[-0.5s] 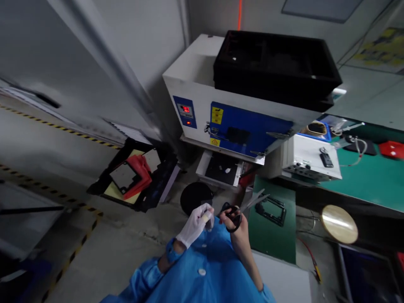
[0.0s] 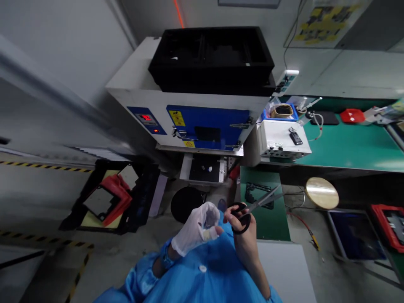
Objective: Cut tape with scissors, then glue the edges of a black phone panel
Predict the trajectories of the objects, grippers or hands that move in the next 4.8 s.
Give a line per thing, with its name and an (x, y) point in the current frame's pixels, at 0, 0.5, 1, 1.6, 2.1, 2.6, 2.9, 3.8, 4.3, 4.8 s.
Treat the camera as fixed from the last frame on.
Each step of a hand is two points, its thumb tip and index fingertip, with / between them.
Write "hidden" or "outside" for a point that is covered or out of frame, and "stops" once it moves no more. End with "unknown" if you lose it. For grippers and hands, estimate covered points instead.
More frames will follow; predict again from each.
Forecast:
black-handled scissors: (252, 208) (266, 202) (276, 205) (277, 205) (261, 205) (246, 214) (248, 214) (255, 209) stops
left hand: (226, 226)/(214, 220) (242, 208)/(232, 198) (251, 193)/(234, 211) (252, 200)/(238, 210) (253, 189)/(235, 208) (248, 192)/(236, 205) (248, 195)/(239, 205) (258, 189)/(246, 202) (263, 188)/(247, 202) (259, 189)/(247, 202)
right hand: (224, 211)/(230, 213) (239, 203)/(243, 205) (244, 204)/(248, 207) (245, 200)/(249, 205) (251, 213)/(241, 213) (238, 236)/(239, 237) (236, 235)/(243, 237) (245, 225)/(249, 230) (253, 230)/(248, 230) (254, 230)/(250, 232)

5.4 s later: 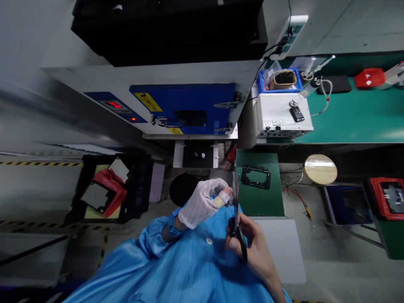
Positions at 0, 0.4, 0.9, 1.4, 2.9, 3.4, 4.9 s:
left hand: (235, 189)/(224, 200) (233, 191)/(224, 201) (233, 191)/(225, 202) (236, 192)/(225, 201) (235, 183)/(223, 195) (236, 181)/(224, 193) (246, 199)/(231, 211)
right hand: (227, 242)/(232, 234) (224, 244)/(233, 235) (224, 245)/(232, 236) (225, 245)/(231, 235) (213, 231)/(229, 233) (217, 229)/(229, 231) (218, 224)/(228, 224)

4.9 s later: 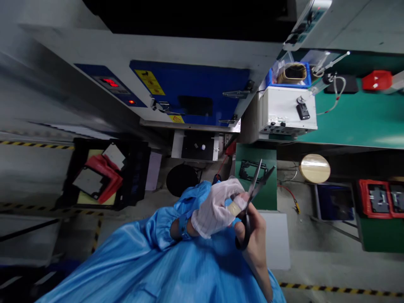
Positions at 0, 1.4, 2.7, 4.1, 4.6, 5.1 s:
black-handled scissors: (249, 200) (247, 210) (246, 215) (243, 226) stops
left hand: (258, 195)/(238, 206) (259, 206)/(236, 216) (244, 208)/(234, 218) (236, 217)/(233, 227) stops
right hand: (230, 219)/(234, 218) (235, 235)/(232, 226) (238, 250)/(232, 235) (242, 273)/(233, 246) (242, 275)/(234, 248) (243, 277)/(232, 247)

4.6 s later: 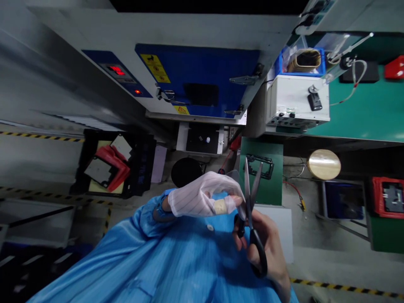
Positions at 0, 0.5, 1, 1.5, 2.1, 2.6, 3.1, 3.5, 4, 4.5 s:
black-handled scissors: (249, 210) (248, 210) (248, 212) (266, 206) (279, 200) (211, 246) outside outside outside outside
left hand: (243, 201)/(238, 211) (240, 200)/(236, 210) (240, 202)/(235, 211) (243, 207)/(246, 215) (246, 196)/(230, 211) (174, 237)/(191, 233) outside/(189, 281) outside outside unknown
right hand: (249, 252)/(239, 232) (249, 255)/(237, 231) (252, 256)/(239, 233) (269, 239)/(250, 227) (252, 220)/(244, 204) (175, 229)/(189, 229) (181, 295)/(199, 292) outside outside outside

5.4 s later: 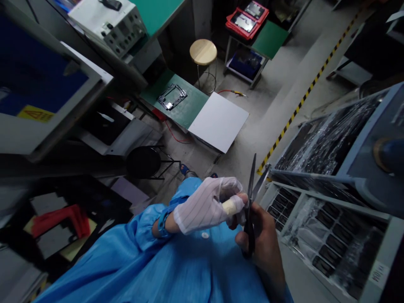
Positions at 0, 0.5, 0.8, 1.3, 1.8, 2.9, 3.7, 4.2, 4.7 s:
black-handled scissors: (249, 205) (250, 207) (249, 206) (248, 207) (248, 210) (248, 217) (255, 223) (253, 225) (238, 219)
left hand: (266, 201)/(237, 205) (263, 202)/(237, 208) (256, 204)/(236, 206) (265, 208)/(234, 206) (249, 210)/(233, 207) (242, 210)/(225, 209) (233, 214)/(222, 216) (233, 210)/(219, 213) (223, 203)/(221, 205)
right hand: (225, 232)/(231, 220) (223, 231)/(232, 222) (224, 226)/(232, 221) (227, 231)/(233, 225) (237, 243)/(234, 227) (241, 261)/(239, 239) (253, 270)/(247, 242) (254, 271)/(242, 238) (232, 262)/(235, 241)

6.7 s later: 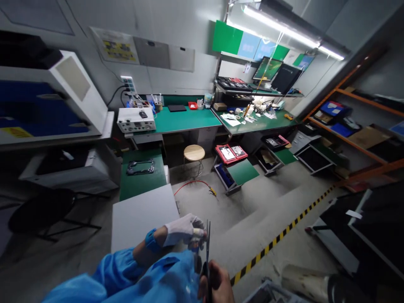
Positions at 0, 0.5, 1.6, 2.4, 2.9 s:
black-handled scissors: hidden (238, 202) (210, 117) (209, 103) (209, 103)
left hand: (216, 240)/(197, 238) (242, 180)/(229, 188) (205, 107)/(203, 111) (204, 97)/(204, 98) (205, 98)/(204, 101)

